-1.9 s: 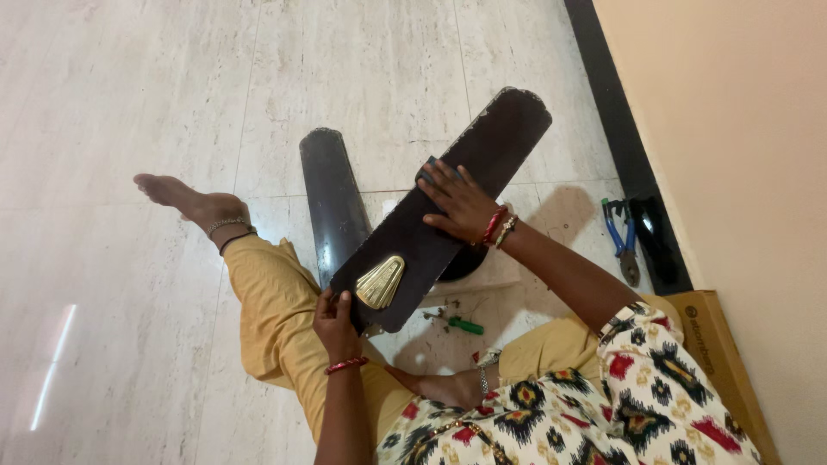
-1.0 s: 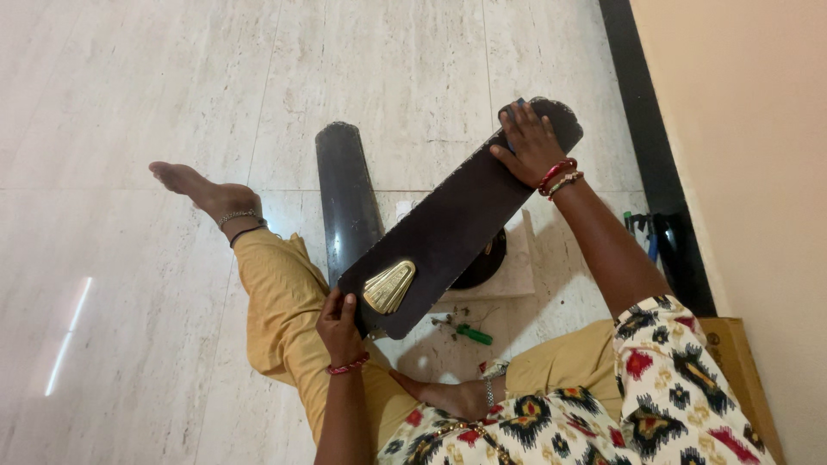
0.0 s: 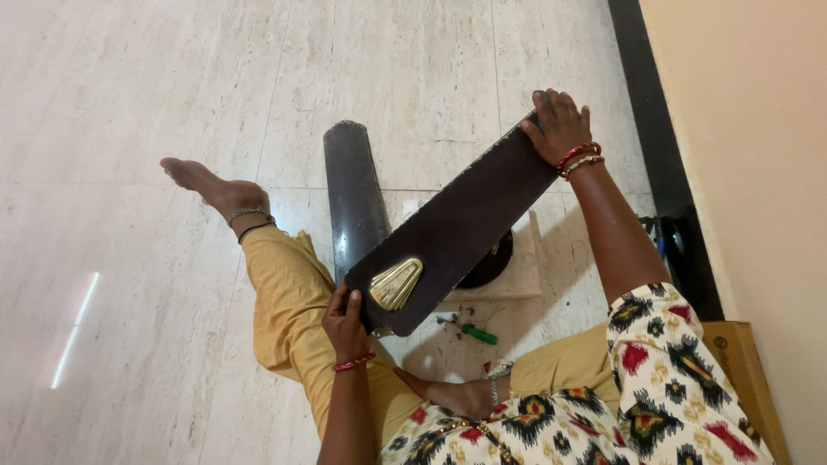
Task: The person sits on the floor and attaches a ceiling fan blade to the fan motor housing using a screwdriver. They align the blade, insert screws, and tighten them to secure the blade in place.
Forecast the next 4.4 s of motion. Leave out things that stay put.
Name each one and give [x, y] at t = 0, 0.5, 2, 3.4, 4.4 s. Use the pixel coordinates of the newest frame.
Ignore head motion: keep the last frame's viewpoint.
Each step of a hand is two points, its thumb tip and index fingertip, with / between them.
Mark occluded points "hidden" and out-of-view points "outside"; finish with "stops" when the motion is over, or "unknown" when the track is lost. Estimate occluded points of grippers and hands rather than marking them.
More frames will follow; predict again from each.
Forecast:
dark brown fan blade with gold ornament: [463, 214] [464, 214] [457, 214] [428, 200] [348, 210]
small blue cloth pad: [543, 99] hidden hidden [567, 267] [550, 281]
left hand: [356, 292]/[350, 277] [356, 292]/[350, 278] [357, 292]/[354, 278] [356, 300]/[347, 284] [363, 268]/[372, 244]
right hand: [523, 124]/[540, 95] [535, 117]/[559, 93] [535, 125]/[583, 119] [549, 267]/[567, 256] [534, 286]/[548, 269]

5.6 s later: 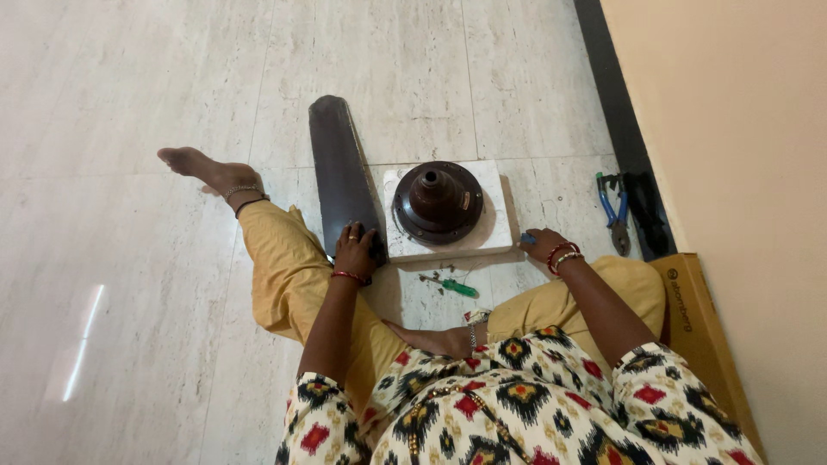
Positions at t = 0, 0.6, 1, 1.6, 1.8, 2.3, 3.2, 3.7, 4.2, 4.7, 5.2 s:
small blue cloth pad: [527, 240] [519, 241] [474, 292] [483, 290] [483, 281] [483, 293] [504, 276] [513, 262] [511, 260] [506, 262] [480, 288]
green-handled screwdriver: [451, 284] [451, 284] [451, 289] [461, 302] [459, 286] [458, 303] [479, 287] [489, 273] [485, 271] [481, 272] [458, 295]
left hand: [378, 252]/[373, 230] [394, 262]/[392, 251] [411, 287]/[403, 280] [408, 290]/[412, 281] [418, 293]/[420, 280] [417, 295]/[418, 273] [404, 295]/[412, 286] [408, 297]/[411, 287] [411, 299]/[411, 288] [414, 307]/[413, 294] [412, 297]/[410, 286]
right hand: [516, 245]/[526, 232] [507, 246]/[516, 239] [469, 306]/[478, 292] [482, 298]/[482, 290] [485, 288]/[486, 284] [480, 303]/[479, 293] [497, 286]/[497, 274] [508, 273]/[510, 261] [506, 270]/[505, 257] [498, 271]/[499, 259] [475, 294]/[477, 282]

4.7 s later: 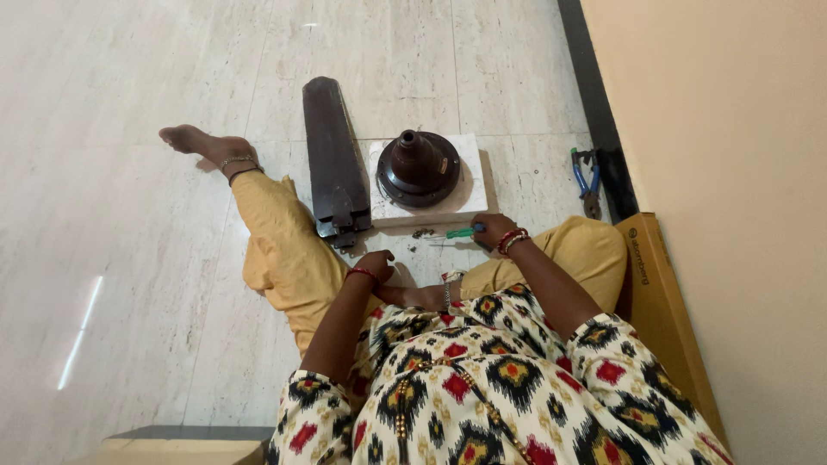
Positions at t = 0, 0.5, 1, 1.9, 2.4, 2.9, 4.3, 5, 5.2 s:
small blue cloth pad: [479, 229] [455, 254] [522, 206] [556, 194] [538, 197] [509, 258] [482, 263] [484, 280] [484, 285]
green-handled screwdriver: [452, 234] [432, 256] [433, 244] stops
blue-handled pliers: [587, 185] [587, 185] [587, 185] [557, 171] [518, 162] [470, 223] [474, 238] [469, 239] [467, 241]
left hand: [392, 269]/[392, 259] [390, 260]/[390, 251] [404, 259]/[407, 245] [404, 247]/[397, 246] [404, 248]/[395, 248] [426, 199]/[435, 196] [467, 257]/[467, 242] [475, 216]/[482, 202] [473, 214]/[481, 207]
right hand: [471, 237]/[473, 226] [450, 259]/[453, 249] [511, 203]/[525, 197] [550, 181]/[555, 192] [531, 184]/[506, 180] [501, 249]/[463, 249] [470, 250]/[464, 237] [470, 267]/[468, 260] [468, 270]/[467, 265]

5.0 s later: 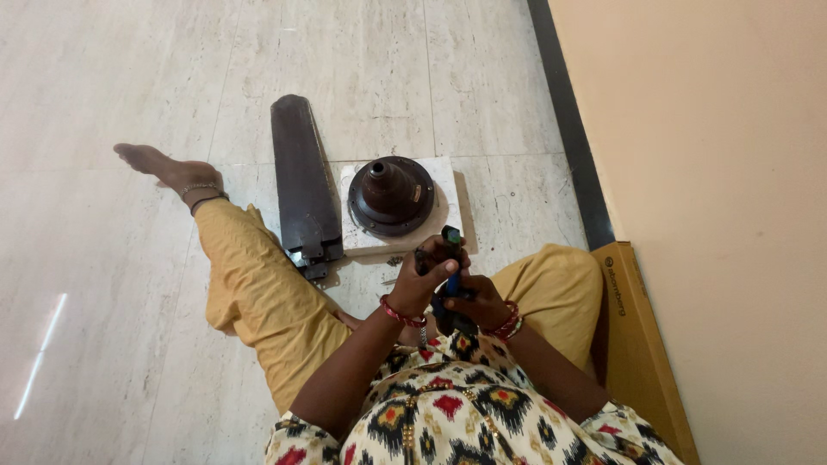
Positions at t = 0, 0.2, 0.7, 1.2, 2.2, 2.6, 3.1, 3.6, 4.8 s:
small blue cloth pad: [463, 318] [463, 323] [463, 322] [456, 328] [501, 271] hidden hidden hidden hidden
blue-handled pliers: [447, 282] [445, 284] [438, 280] [436, 283] [481, 225] [519, 187] [536, 189] [532, 198] [532, 198]
flat brown cardboard box: [637, 338] [637, 338] [637, 338] [637, 338] [637, 338] [637, 338] [637, 338] [613, 331] [637, 340]
left hand: [453, 262]/[460, 244] [451, 261]/[459, 250] [423, 232]/[444, 232] [420, 221]/[431, 209] [384, 247]/[391, 251] [402, 282]/[403, 285] [414, 311]/[409, 311] [412, 307]/[410, 307] [421, 296]/[407, 307]
right hand: [449, 304]/[446, 296] [446, 307]/[445, 301] [450, 309]/[440, 294] [437, 312]/[430, 305] [485, 249]/[484, 240] [523, 208]/[536, 195] [541, 213]/[551, 205] [599, 268]/[624, 271] [580, 272]/[580, 264]

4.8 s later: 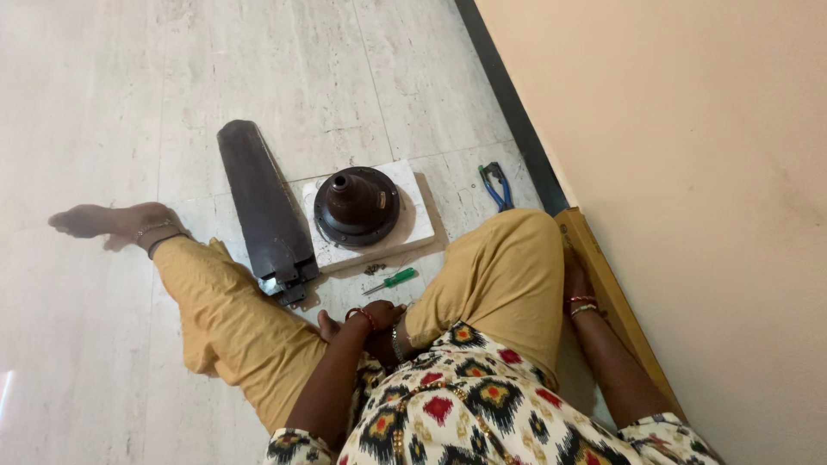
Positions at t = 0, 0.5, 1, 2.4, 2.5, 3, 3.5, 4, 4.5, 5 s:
small blue cloth pad: hidden [568, 227] [507, 236] [499, 304] [477, 301] [398, 274] [404, 253] [403, 271] [402, 287] [399, 275]
left hand: [407, 306]/[396, 319] [401, 311]/[388, 283] [398, 316]/[385, 296] [395, 279]/[379, 285] [391, 281]/[380, 285] [400, 300]/[393, 302] [404, 297]/[392, 299] [404, 311]/[388, 312] [390, 304]/[376, 305] [386, 316]/[372, 317]
right hand: [556, 257]/[555, 249] [561, 213]/[567, 205] [489, 229]/[476, 217] [476, 318]/[464, 281] [456, 307]/[451, 275] [392, 288]/[380, 247] [404, 250]/[397, 245] [409, 297]/[414, 293] [416, 289]/[419, 286] [416, 273]/[419, 271]

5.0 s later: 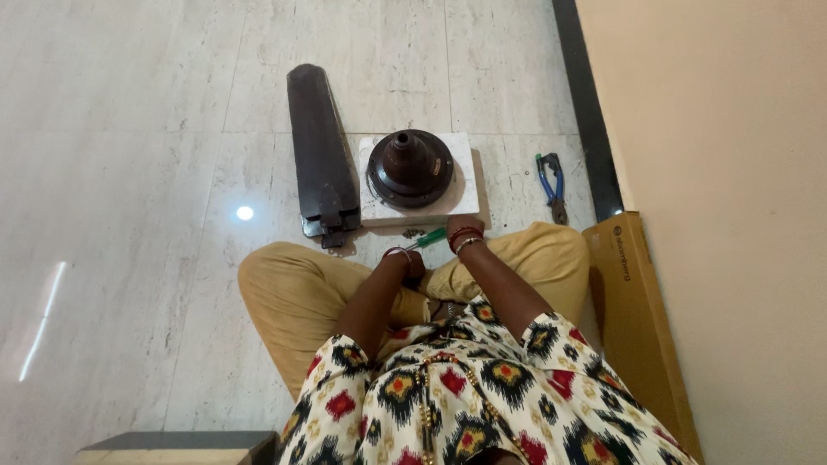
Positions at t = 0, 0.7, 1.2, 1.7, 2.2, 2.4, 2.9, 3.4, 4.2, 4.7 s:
small blue cloth pad: [443, 240] [444, 218] [481, 309] [620, 281] [622, 284] [602, 335] hidden hidden [435, 338] [433, 257]
left hand: [424, 272]/[410, 272] [424, 263]/[409, 262] [443, 312]/[436, 326] [329, 312]/[338, 322] [323, 269]/[320, 256] [434, 320]/[432, 306] [439, 331]/[433, 318] [449, 339]/[442, 325] [429, 336]/[427, 329] [386, 247]/[389, 246]
right hand: [458, 242]/[462, 240] [438, 222]/[440, 215] [479, 319]/[484, 311] [607, 285]/[592, 277] [608, 265]/[612, 252] [596, 329]/[579, 281] outside outside [420, 347]/[414, 347] [420, 262]/[417, 251]

